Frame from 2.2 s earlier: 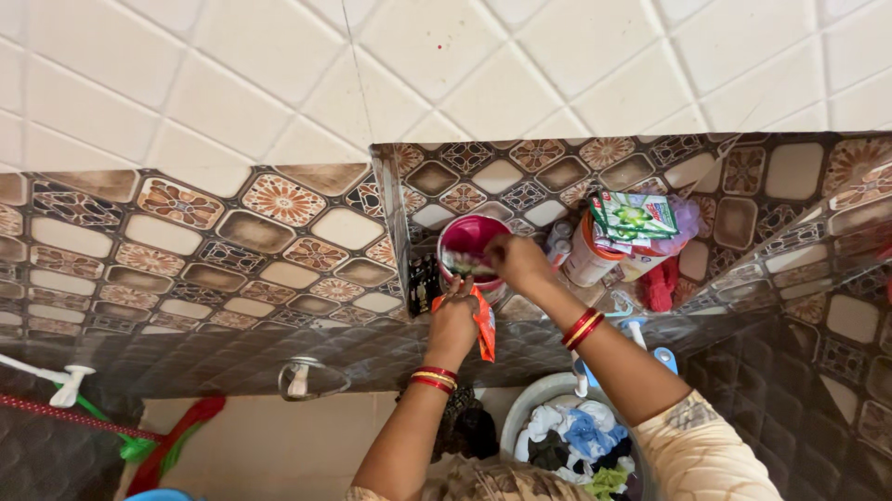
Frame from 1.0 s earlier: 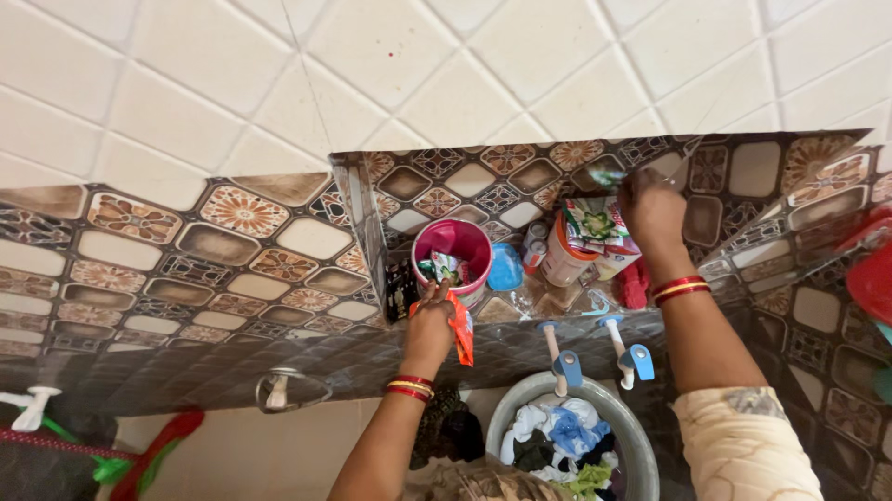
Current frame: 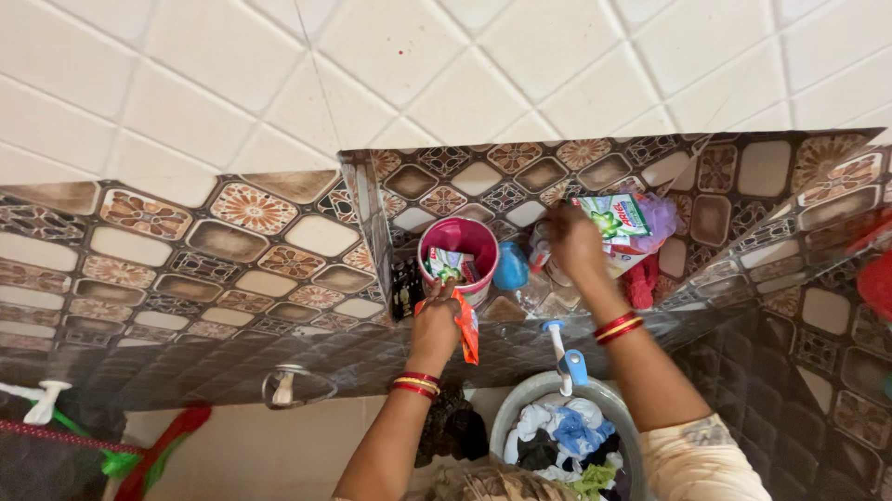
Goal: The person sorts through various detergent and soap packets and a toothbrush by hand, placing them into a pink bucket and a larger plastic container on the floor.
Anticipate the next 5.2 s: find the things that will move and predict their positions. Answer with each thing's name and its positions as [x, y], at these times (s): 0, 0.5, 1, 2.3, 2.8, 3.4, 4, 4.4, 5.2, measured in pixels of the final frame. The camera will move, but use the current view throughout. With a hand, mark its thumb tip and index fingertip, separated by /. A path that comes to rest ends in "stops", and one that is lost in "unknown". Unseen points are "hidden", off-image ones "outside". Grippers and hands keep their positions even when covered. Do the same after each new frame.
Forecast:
green and white detergent sachet: [613, 217] [605, 214] [617, 180] [444, 264] stops
orange detergent packet: [467, 326] [466, 327] [469, 327] [485, 345] [522, 362] [555, 345] [555, 352] [561, 344] [546, 313]
orange detergent packet: hidden hidden hidden hidden [509, 287] [514, 320] [509, 348] [516, 348] [516, 322]
left hand: [451, 317]/[455, 319] [452, 319]/[454, 318] [454, 322]/[456, 318] [449, 316]/[458, 301] [492, 317]/[502, 313] [533, 361]/[540, 351] [475, 315]/[474, 312] [532, 320]/[530, 320] [522, 277]/[531, 280]
right hand: [550, 225]/[550, 214] [594, 245]/[596, 229] [637, 182]/[636, 180] [520, 309]/[511, 310] [545, 337]/[541, 334] [552, 303]/[552, 311] [532, 315]/[534, 316] [541, 310]/[547, 311] [543, 274]/[537, 277]

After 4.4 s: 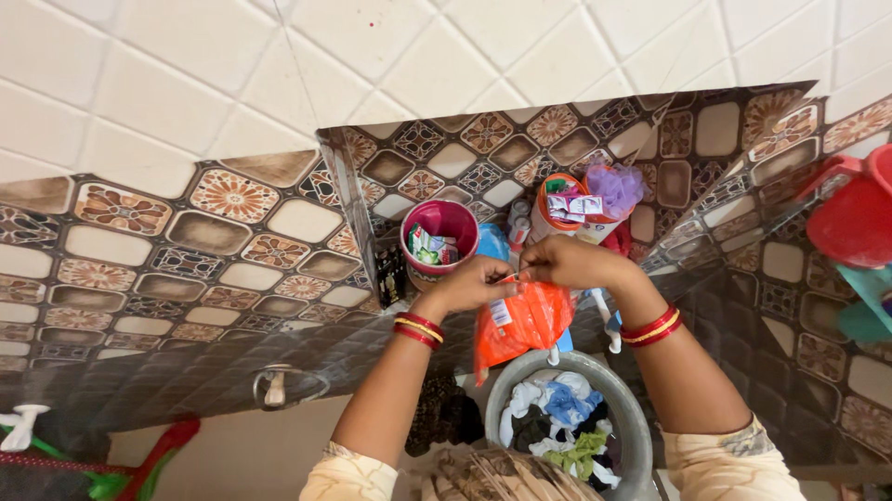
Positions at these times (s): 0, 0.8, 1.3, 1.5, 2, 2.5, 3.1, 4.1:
orange detergent packet: [548, 310] [531, 283] [562, 290] [550, 282] [562, 268] [567, 288] [624, 216] [589, 185]
orange detergent packet: [505, 320] [502, 295] [500, 306] [495, 294] [501, 283] [500, 296] [474, 276] [498, 280]
orange detergent packet: hidden hidden [458, 330] [455, 322] [491, 327] [466, 329] [466, 317] [478, 324]
left hand: [518, 291]/[515, 292] [505, 250]/[513, 253] [520, 283]/[525, 275] [515, 272]/[518, 267] [513, 257]/[516, 255] [522, 296]/[523, 289] [488, 248]/[487, 246] [512, 248]/[509, 249]
right hand: [526, 280]/[531, 281] [525, 245]/[520, 249] [536, 280]/[530, 277] [529, 267]/[527, 265] [542, 257]/[539, 258] [547, 294]/[538, 286] [618, 190]/[613, 192] [534, 260]/[529, 233]

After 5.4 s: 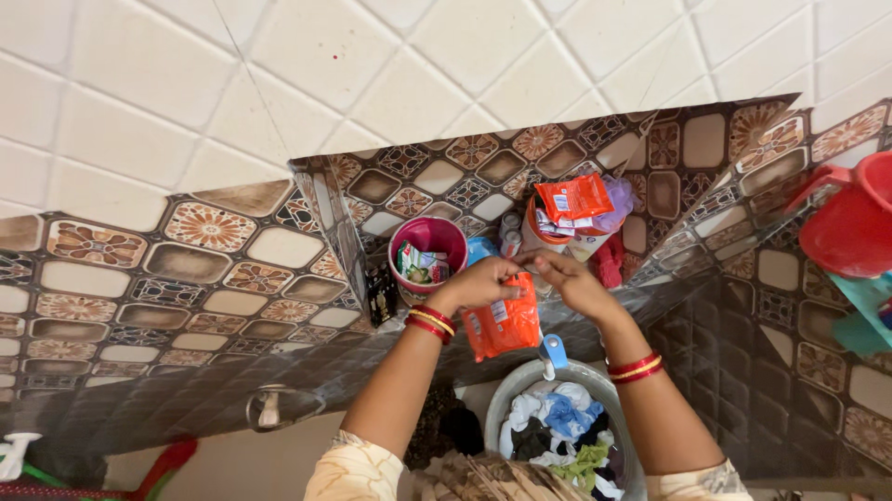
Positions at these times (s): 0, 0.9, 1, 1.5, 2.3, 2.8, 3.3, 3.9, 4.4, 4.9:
orange detergent packet: [516, 313] [514, 310] [514, 307] [520, 297] [547, 300] [561, 295] [581, 281] [592, 174] [585, 197] [582, 197]
orange detergent packet: [485, 328] [484, 317] [487, 315] [490, 307] [495, 312] [494, 309] [486, 301] [486, 284] [486, 282] [504, 269]
orange detergent packet: hidden hidden hidden [483, 343] [459, 327] [458, 329] [451, 321] [470, 331] [466, 327] [487, 314]
left hand: [522, 298]/[526, 291] [501, 280]/[503, 277] [502, 276]/[504, 273] [504, 266]/[506, 265] [512, 297]/[515, 287] [515, 306]/[516, 299] [503, 304]/[500, 284] [501, 272]/[489, 263] [501, 268]/[490, 262] [489, 251]/[493, 236]
right hand: [537, 262]/[521, 262] [513, 275]/[508, 278] [515, 271]/[510, 275] [523, 262]/[518, 269] [527, 292]/[523, 289] [541, 307]/[536, 296] [558, 288]/[554, 280] [616, 161]/[608, 150] [603, 196]/[619, 176] [516, 268]/[508, 261]

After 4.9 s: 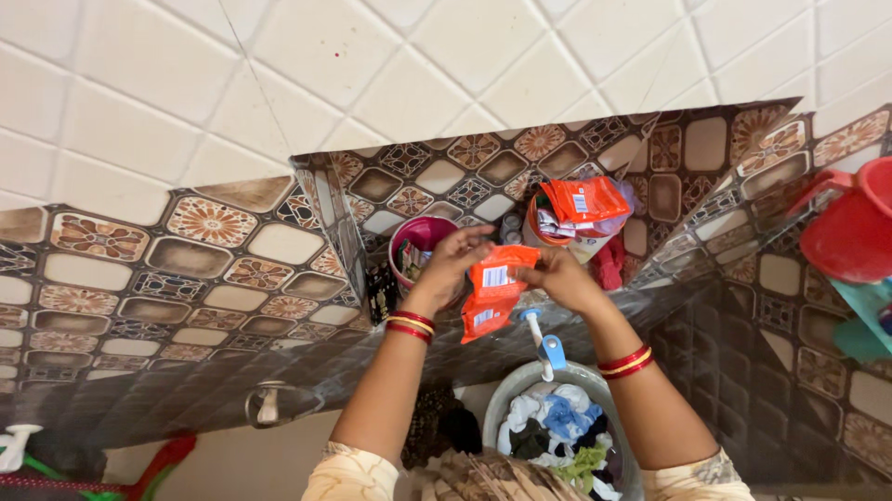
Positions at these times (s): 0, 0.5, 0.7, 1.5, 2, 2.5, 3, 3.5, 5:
orange detergent packet: [503, 273] [536, 278] [500, 310] [528, 322] [525, 308] [540, 317] [535, 308] [539, 302] [587, 174]
orange detergent packet: [486, 317] [489, 313] [478, 322] [482, 323] [492, 318] [477, 318] [477, 312] [468, 312] [468, 264]
left hand: [489, 255]/[493, 239] [492, 291]/[496, 290] [507, 295]/[511, 291] [508, 289]/[508, 294] [510, 271]/[517, 274] [503, 311]/[510, 301] [497, 301]/[501, 294] [497, 316]/[486, 298] [472, 233]/[470, 231]
right hand: [515, 272]/[508, 264] [562, 283]/[550, 278] [553, 286]/[551, 276] [522, 293]/[520, 301] [525, 272]/[524, 282] [520, 305]/[516, 303] [518, 307]/[511, 300] [513, 316]/[512, 304] [627, 165]/[622, 160]

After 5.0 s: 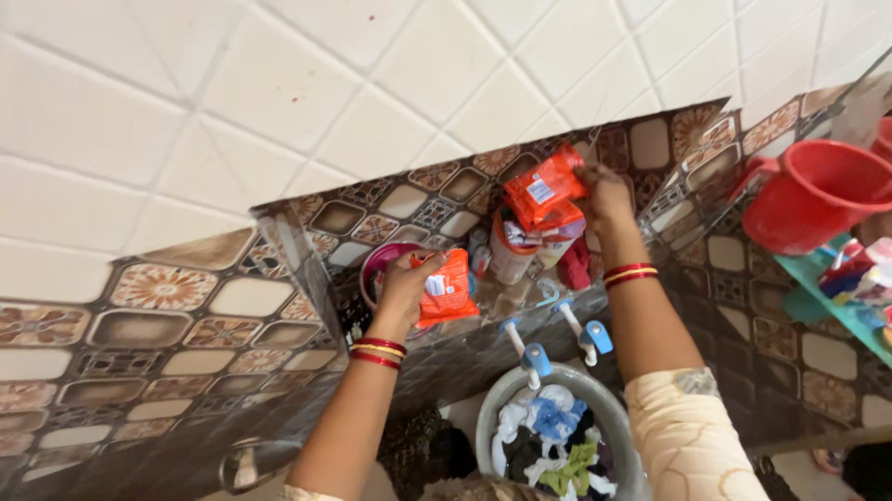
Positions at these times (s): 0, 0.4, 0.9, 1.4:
orange detergent packet: [545, 184] [547, 210] [552, 210] hidden
orange detergent packet: [443, 288] [473, 258] [574, 169] [553, 185]
left hand: [443, 257]/[441, 255] [475, 229]/[474, 228] [560, 166]/[541, 151] [548, 216]/[551, 191]
right hand: [581, 171]/[576, 167] [578, 198]/[590, 181] [566, 196]/[560, 194] [573, 205]/[566, 205]

